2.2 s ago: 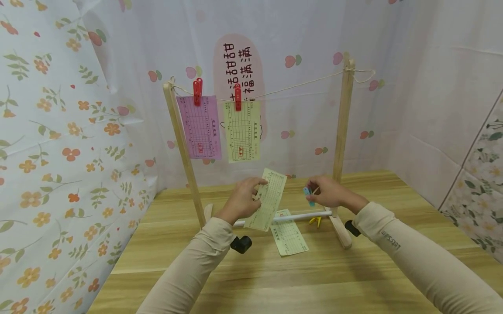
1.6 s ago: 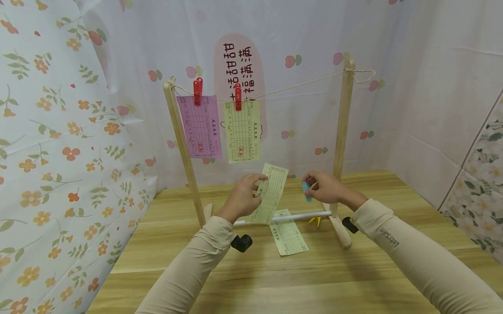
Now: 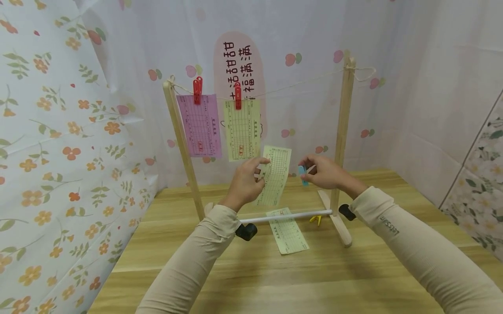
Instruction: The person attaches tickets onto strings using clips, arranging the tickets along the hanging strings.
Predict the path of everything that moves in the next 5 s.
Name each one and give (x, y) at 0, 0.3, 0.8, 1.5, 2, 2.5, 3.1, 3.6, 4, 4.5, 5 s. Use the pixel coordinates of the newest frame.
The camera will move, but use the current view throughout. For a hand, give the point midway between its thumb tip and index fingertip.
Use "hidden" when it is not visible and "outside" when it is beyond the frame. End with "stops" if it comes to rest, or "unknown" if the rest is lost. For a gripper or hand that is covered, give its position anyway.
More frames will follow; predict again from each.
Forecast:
pale yellow ticket: (273, 176) (274, 174) (275, 169) (276, 163) (277, 158) (278, 151) (281, 142) (281, 137) (281, 134) (281, 129) (282, 125)
light blue clip: (303, 175) (304, 173) (304, 169) (303, 161) (301, 155) (300, 149) (298, 137) (298, 128) (295, 122) (293, 114) (289, 106)
left hand: (268, 171) (268, 169) (269, 165) (270, 159) (270, 155) (270, 147) (273, 138) (273, 133) (273, 129) (273, 124) (273, 121)
right hand: (303, 173) (303, 171) (304, 169) (303, 162) (302, 155) (298, 147) (297, 132) (296, 119) (295, 109) (294, 102) (293, 95)

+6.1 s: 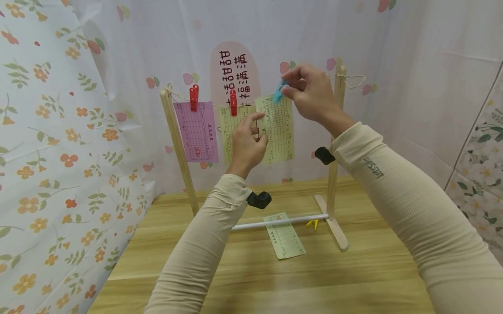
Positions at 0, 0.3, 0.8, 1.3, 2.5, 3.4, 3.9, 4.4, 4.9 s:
light blue clip: (279, 92) (278, 89) (276, 85) (272, 91) (271, 99) stops
left hand: (268, 124) (267, 124) (267, 125) (267, 127) (266, 129) (266, 129) (266, 130) (265, 132) (263, 136)
right hand: (285, 85) (286, 80) (284, 76) (278, 80) (274, 89) (271, 88) (277, 84) (287, 89) (296, 98)

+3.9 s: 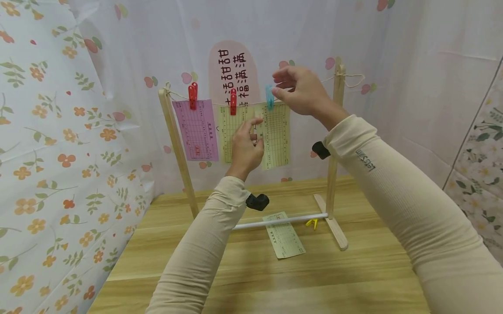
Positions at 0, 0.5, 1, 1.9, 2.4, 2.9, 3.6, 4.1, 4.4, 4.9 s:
left hand: (265, 130) (264, 132) (262, 136) (258, 150) (255, 164) (256, 173) (263, 191) (268, 205) (270, 212) (275, 223)
right hand: (276, 83) (286, 88) (296, 97) (305, 128) (305, 147) (308, 162) (310, 182) (310, 197) (311, 204) (311, 216)

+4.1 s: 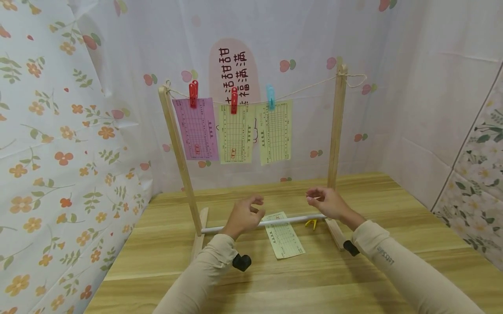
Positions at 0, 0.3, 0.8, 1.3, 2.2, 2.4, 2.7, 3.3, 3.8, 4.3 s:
pale yellow ticket with red stamp: (283, 235) (283, 235) (283, 235) (283, 235) (285, 235) (284, 236) (284, 236) (282, 244) (279, 248) (278, 250)
left hand: (268, 205) (270, 212) (275, 223) (277, 236) (280, 246) (280, 247) (281, 252) (280, 251) (279, 255) (278, 255)
right hand: (310, 197) (311, 204) (311, 216) (310, 224) (309, 226) (309, 225) (311, 226) (310, 227) stops

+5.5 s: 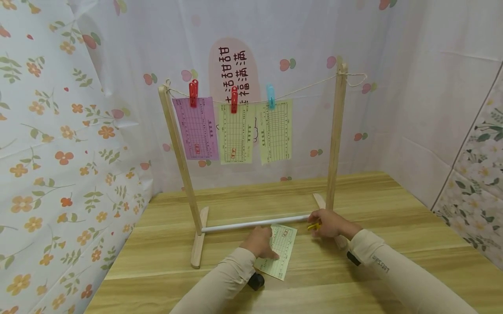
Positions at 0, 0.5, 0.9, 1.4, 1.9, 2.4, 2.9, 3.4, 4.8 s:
pale yellow ticket with red stamp: (277, 251) (277, 251) (277, 251) (277, 251) (276, 251) (277, 250) (278, 248) (279, 238) (286, 220)
yellow clip: (314, 226) (314, 230) (315, 230) (313, 233) (312, 233) (312, 231) (312, 229) (313, 226) (315, 214)
left hand: (277, 248) (277, 249) (276, 249) (280, 248) (278, 249) (279, 248) (279, 242) (281, 236) (283, 219)
right hand: (314, 231) (316, 232) (318, 234) (318, 235) (317, 235) (316, 234) (317, 232) (320, 229) (320, 219)

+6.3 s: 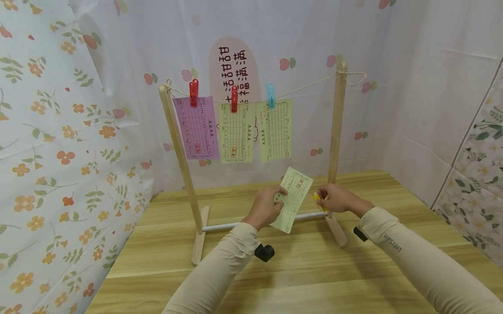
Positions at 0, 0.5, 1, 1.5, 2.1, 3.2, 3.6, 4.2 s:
pale yellow ticket with red stamp: (291, 200) (291, 194) (291, 190) (295, 184) (295, 178) (297, 169) (299, 165) (302, 158)
yellow clip: (318, 200) (320, 197) (320, 194) (321, 189) (321, 181) (322, 171) (323, 165) (325, 158)
left hand: (288, 200) (289, 191) (290, 187) (293, 182) (294, 176) (296, 166) (296, 160) (294, 157)
right hand: (322, 203) (321, 198) (321, 194) (321, 189) (320, 180) (322, 165) (324, 160) (326, 152)

